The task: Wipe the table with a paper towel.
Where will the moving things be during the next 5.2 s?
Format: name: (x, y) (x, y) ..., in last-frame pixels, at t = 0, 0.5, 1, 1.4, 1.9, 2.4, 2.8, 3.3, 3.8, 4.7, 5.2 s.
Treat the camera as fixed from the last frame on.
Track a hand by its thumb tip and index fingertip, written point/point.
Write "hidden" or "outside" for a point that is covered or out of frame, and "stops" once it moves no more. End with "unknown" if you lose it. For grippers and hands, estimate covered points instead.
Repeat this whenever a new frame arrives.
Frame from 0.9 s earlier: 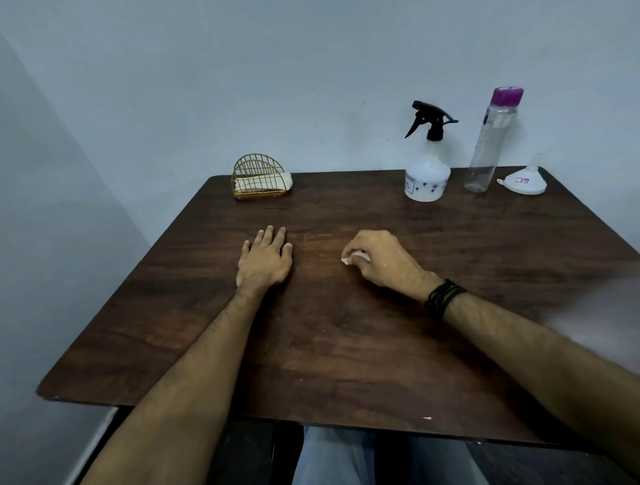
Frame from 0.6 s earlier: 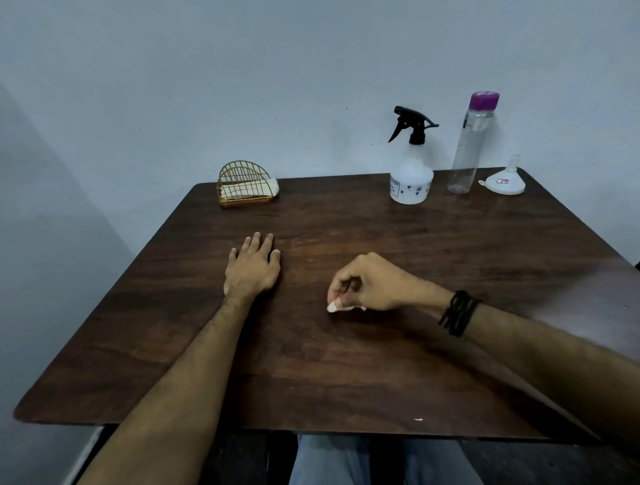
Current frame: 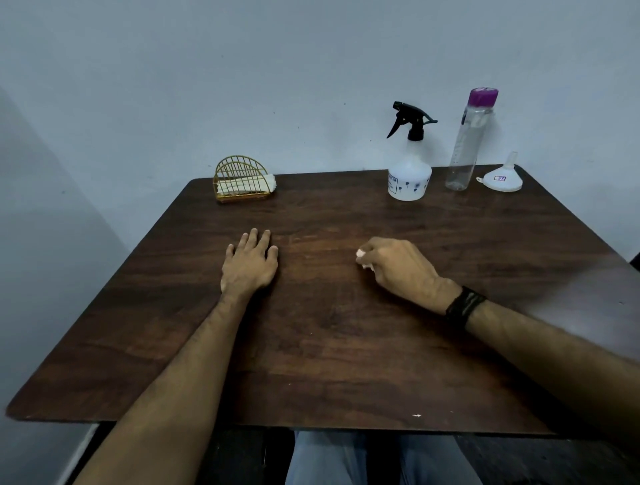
crumpled white paper towel: (362, 258) (367, 239) (369, 258) (364, 266) (335, 230) (301, 219) (305, 232) (370, 278) (400, 292) (300, 286) (286, 258)
right hand: (372, 263)/(362, 261) (385, 238)/(360, 230) (381, 256)/(368, 256) (367, 266)/(362, 264) (336, 231)/(334, 229) (303, 218)/(298, 218) (308, 233)/(304, 232) (373, 281)/(369, 278) (401, 293)/(398, 291) (302, 287)/(299, 285) (289, 256)/(285, 258)

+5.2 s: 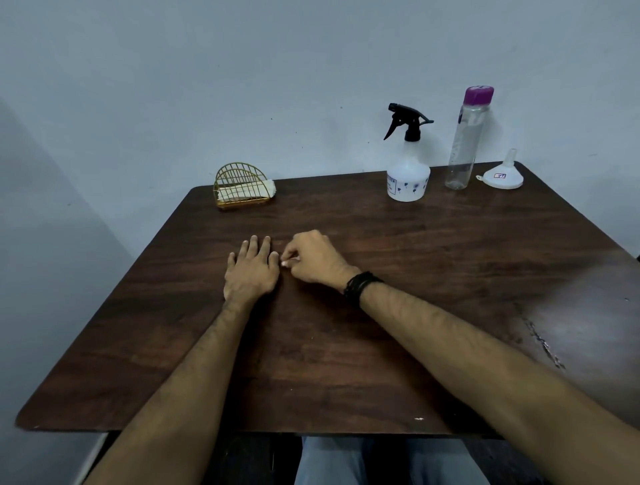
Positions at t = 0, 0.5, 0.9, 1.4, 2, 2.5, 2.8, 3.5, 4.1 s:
crumpled white paper towel: (286, 263) (363, 216) (338, 239) (282, 242) (343, 223) (346, 278) (378, 255) outside outside
left hand: (272, 252)/(265, 236) (271, 251)/(264, 235) (271, 252)/(264, 236) (271, 253)/(264, 236) (274, 251)/(265, 235) (298, 262)/(270, 246) (330, 270)/(302, 250) outside outside
right hand: (289, 261)/(285, 263) (367, 220)/(362, 220) (341, 240)/(334, 240) (284, 243)/(280, 241) (348, 224)/(341, 225) (342, 271)/(332, 267) (383, 245)/(372, 229) outside outside

